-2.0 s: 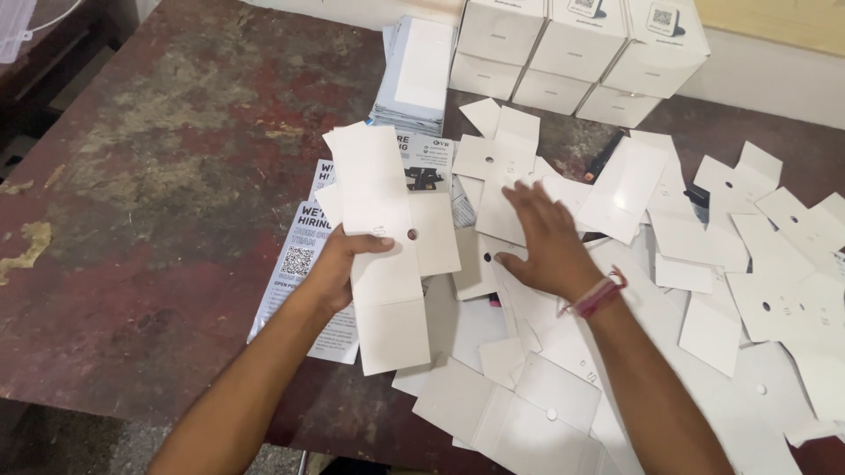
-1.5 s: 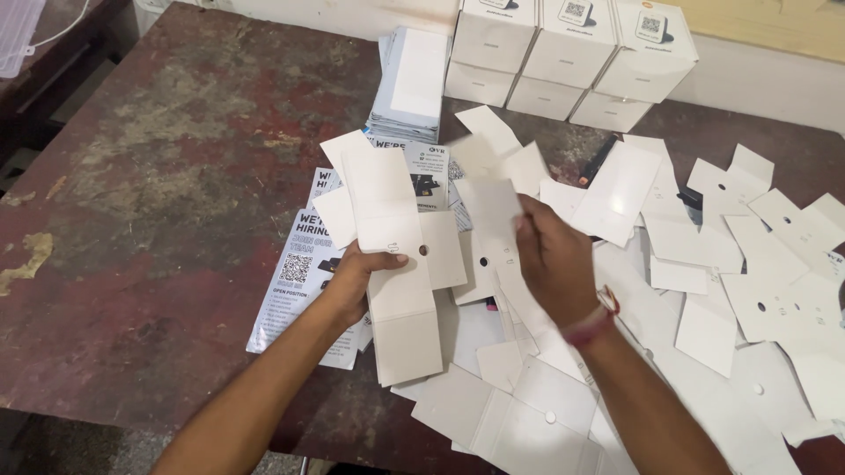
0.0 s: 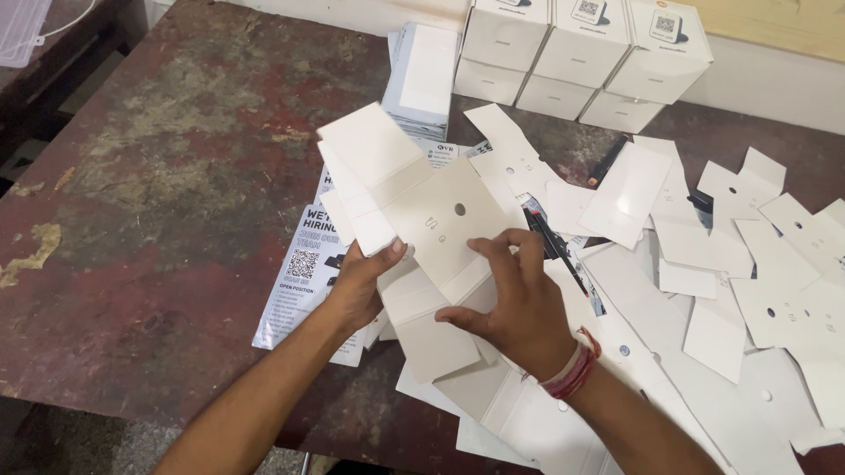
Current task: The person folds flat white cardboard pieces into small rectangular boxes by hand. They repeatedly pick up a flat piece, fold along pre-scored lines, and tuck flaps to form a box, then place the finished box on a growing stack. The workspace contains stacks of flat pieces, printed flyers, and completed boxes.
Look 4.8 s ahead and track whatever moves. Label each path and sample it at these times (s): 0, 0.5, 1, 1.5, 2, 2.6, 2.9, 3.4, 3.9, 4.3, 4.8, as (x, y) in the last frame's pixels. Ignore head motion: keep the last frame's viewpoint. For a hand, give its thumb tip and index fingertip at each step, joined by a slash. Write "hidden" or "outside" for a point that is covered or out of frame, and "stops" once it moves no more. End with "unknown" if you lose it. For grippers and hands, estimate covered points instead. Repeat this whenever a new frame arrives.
stack of flat white box blanks: (403, 270) (410, 286) (414, 267) (430, 295) (428, 293) (299, 207) (293, 206) (324, 214) (433, 254) (448, 277) (467, 323)
flat white box blank: (436, 227) (420, 245) (414, 256) (431, 290) (429, 288) hidden hidden hidden hidden hidden hidden
flat white box blank: (337, 211) (337, 211) (337, 211) (337, 211) (337, 211) (397, 208) (387, 199) (461, 162) (640, 234) (689, 414) (489, 307)
left hand: (401, 247)/(410, 221) (408, 256)/(416, 226) (412, 265)/(419, 235) (436, 309)/(451, 270) (435, 306)/(451, 269) (299, 200)/(316, 182) (292, 202)/(311, 185) (325, 213)/(345, 187) (438, 256)/(446, 219) (455, 259)/(466, 245) (466, 273)/(485, 283)
right hand: (437, 321)/(478, 243) (427, 353)/(445, 278) (461, 327)/(440, 290) (472, 344)/(455, 243) (475, 339)/(453, 238) (417, 276)/(441, 205) (402, 269)/(425, 195) (487, 197)/(519, 132) (702, 250)/(776, 153) (741, 283)/(761, 203) (518, 201)/(539, 159)

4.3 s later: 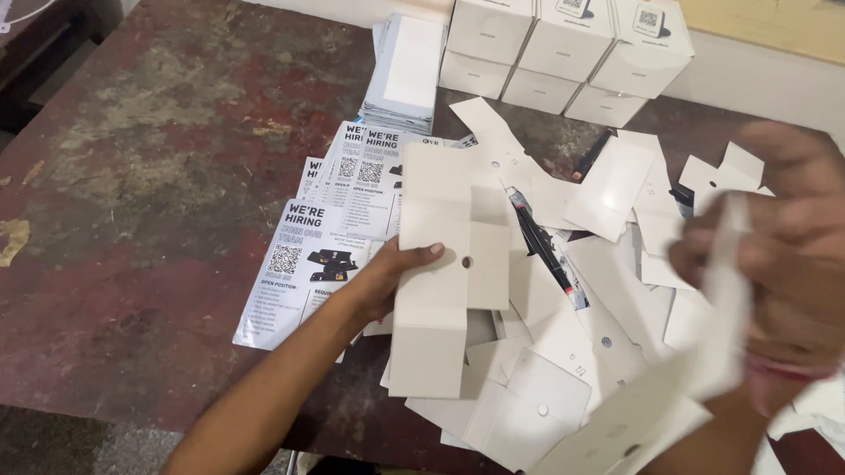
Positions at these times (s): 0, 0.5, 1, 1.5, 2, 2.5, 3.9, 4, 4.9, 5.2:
stack of flat white box blanks: (434, 268) (454, 314) (425, 266) (432, 264) (431, 259) (432, 262) (432, 263) (431, 265) (416, 264) (390, 237)
flat white box blank: (667, 389) (476, 297) (440, 255) (433, 256) (431, 253) (433, 258) (434, 255) (433, 256) hidden hidden
flat white box blank: (524, 425) (524, 425) (524, 425) (524, 425) (524, 425) (524, 425) (524, 425) (524, 425) (526, 435) (516, 392)
left hand: (441, 250)/(452, 236) (453, 264)/(471, 275) (432, 244)/(437, 231) (438, 263)/(449, 238) (435, 265)/(446, 232) (437, 267)/(449, 233) (439, 265)/(444, 244) (439, 264)/(445, 244) (423, 257)/(431, 242) (395, 234)/(406, 217)
right hand: (715, 264)/(733, 186) (503, 191)/(522, 149) (485, 301)/(489, 197) (482, 312)/(474, 209) (483, 299)/(471, 201) (478, 301)/(469, 209) (472, 303)/(472, 215) (470, 307)/(475, 218) outside/(527, 391) (524, 461)/(529, 364)

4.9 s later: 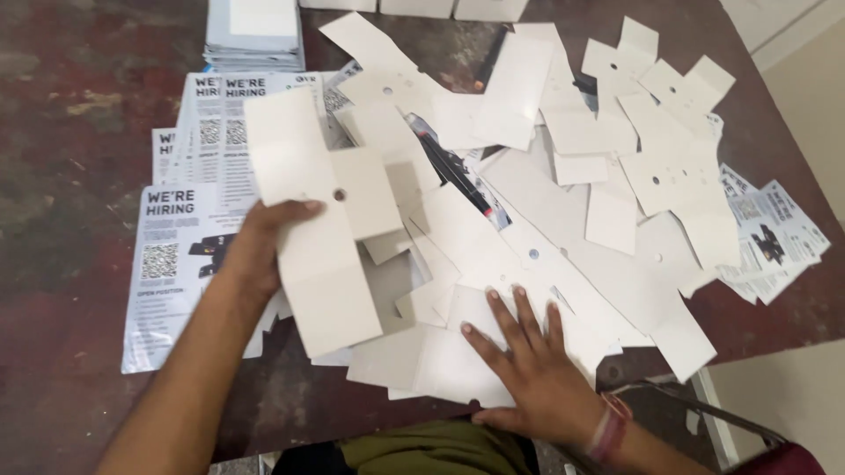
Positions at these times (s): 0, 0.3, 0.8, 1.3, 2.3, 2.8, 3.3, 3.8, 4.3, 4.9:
stack of flat white box blanks: (312, 218) (269, 193) (274, 195) (281, 195) (300, 205) (303, 208) (310, 211) (309, 213) (312, 216) (323, 215)
flat white box blank: (462, 363) (448, 322) (409, 213) (426, 189) (462, 162) (515, 174) (554, 175) (483, 191) (447, 174) (385, 178)
left hand: (313, 209)/(325, 187) (269, 190)/(286, 165) (271, 191)/(283, 166) (282, 195)/(290, 167) (304, 205)/(299, 173) (308, 208)/(311, 182) (315, 209)/(311, 178) (313, 211)/(313, 177) (316, 209)/(312, 184) (289, 169)/(325, 179)
right hand: (468, 430)/(457, 320) (470, 382)/(458, 290) (413, 284)/(425, 195) (456, 198)/(455, 178) (493, 195)/(483, 165) (557, 182)/(561, 174) (574, 164)/(537, 152) (528, 167)/(486, 159) (520, 160)/(495, 133) (454, 175)/(455, 131)

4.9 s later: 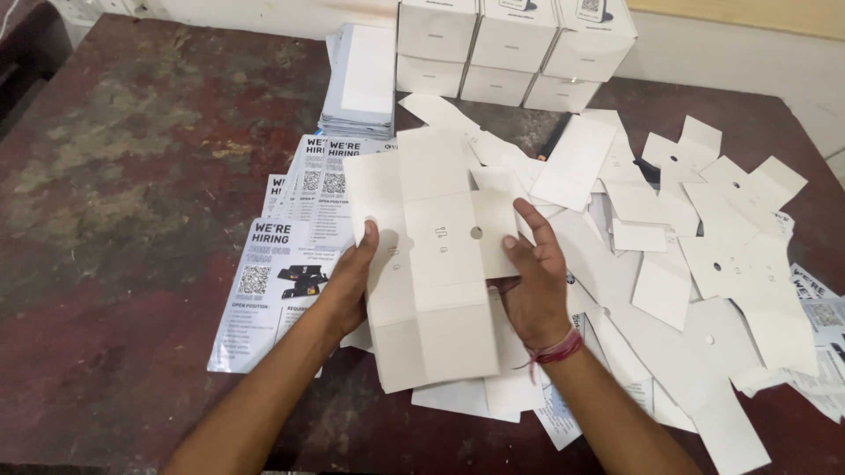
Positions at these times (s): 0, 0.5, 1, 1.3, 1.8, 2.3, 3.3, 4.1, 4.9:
stack of flat white box blanks: (388, 264) (404, 267) (400, 270) (412, 286) (403, 274) (384, 262) (398, 284) (410, 279) (416, 287)
flat white box blank: (446, 237) (410, 259) (401, 263) (415, 280) hidden hidden hidden hidden hidden
flat white box blank: (486, 226) (486, 226) (486, 226) (486, 226) (486, 226) (501, 236) (399, 275) (402, 274) (403, 284)
left hand: (369, 222)/(393, 234) (400, 242)/(410, 238) (406, 265)/(411, 243) (422, 284)/(431, 257) (411, 275)/(417, 247) (390, 258)/(394, 236) (375, 220)/(406, 230) (414, 272)/(423, 249) (422, 285)/(433, 263)
right hand: (508, 240)/(512, 204) (456, 269)/(464, 229) (443, 310)/(445, 255) (451, 327)/(441, 259) (466, 300)/(472, 225) (472, 275)/(494, 217) (486, 265)/(482, 264) (494, 265)/(482, 257) (463, 328)/(448, 267)

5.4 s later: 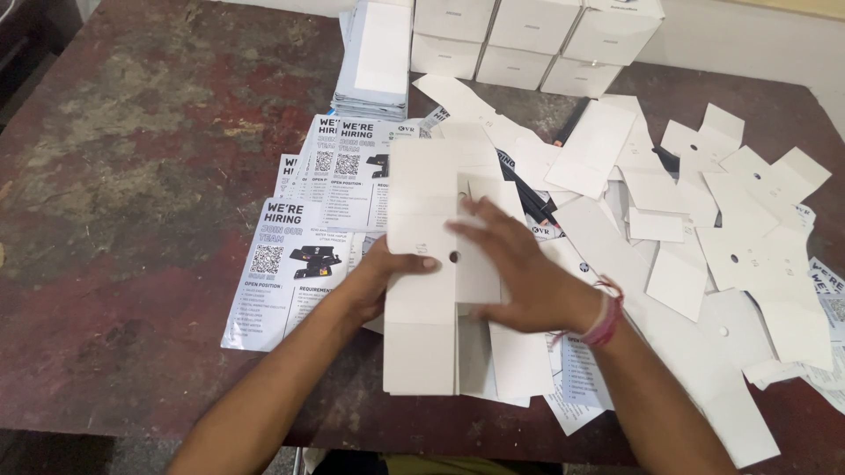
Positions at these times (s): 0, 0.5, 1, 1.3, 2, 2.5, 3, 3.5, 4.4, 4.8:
stack of flat white box blanks: (422, 264) (392, 238) (396, 240) (407, 247) (407, 260) (413, 265) (423, 274) (424, 262) (421, 264) (427, 271)
flat white box blank: (518, 354) (506, 249) (540, 261) (552, 221) (456, 244) (460, 253) (428, 266) (425, 256) hidden hidden
left hand: (433, 266)/(439, 234) (398, 234)/(404, 210) (399, 236)/(403, 211) (407, 233)/(416, 221) (412, 228)/(429, 227) (414, 226)/(430, 224) (422, 237)/(437, 232) (427, 254)/(439, 234) (424, 256)/(434, 240) (430, 263)/(435, 246)
right hand: (474, 306)/(458, 226) (486, 263)/(531, 193) (552, 212)/(554, 199) (539, 212)/(531, 216) (504, 256)/(479, 180) (463, 275)/(448, 210) (436, 244)/(426, 196) (470, 305)/(441, 202) (530, 303)/(551, 221) (610, 294)/(670, 260)

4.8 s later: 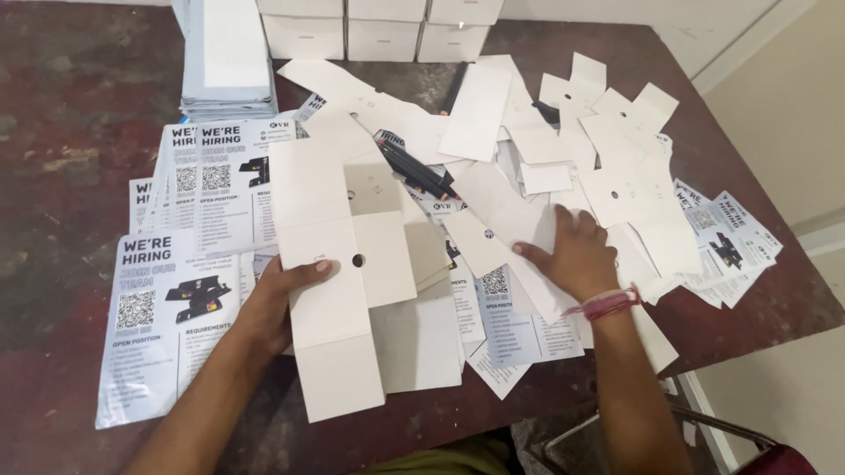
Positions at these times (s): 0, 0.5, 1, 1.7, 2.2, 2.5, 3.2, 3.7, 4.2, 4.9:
stack of flat white box blanks: (327, 274) (331, 277) (328, 275) (324, 274) (327, 270) (331, 268) (292, 256) (270, 246) (291, 257) (339, 296)
flat white box blank: (574, 218) (595, 204) (567, 249) (333, 251) (314, 252) (317, 265) hidden hidden hidden hidden
flat white box blank: (375, 189) (375, 189) (375, 189) (375, 189) (375, 189) (375, 189) (375, 189) (374, 180) (450, 141) (341, 261)
left hand: (325, 267)/(333, 245) (332, 272)/(334, 249) (326, 268)/(336, 244) (295, 232)/(338, 243) (306, 239)/(333, 236) (273, 226)/(321, 237) (283, 241)/(299, 222) (258, 232)/(280, 215) (280, 247)/(298, 228) (289, 237)/(342, 245)
right hand: (516, 250)/(561, 206) (627, 220)/(623, 187) (609, 233)/(616, 208) (354, 132)/(372, 134) (387, 302)/(372, 188) (382, 313)/(361, 201) (377, 209)/(394, 131) (386, 238)/(417, 155) (534, 182)/(523, 97) (386, 197)/(285, 205)

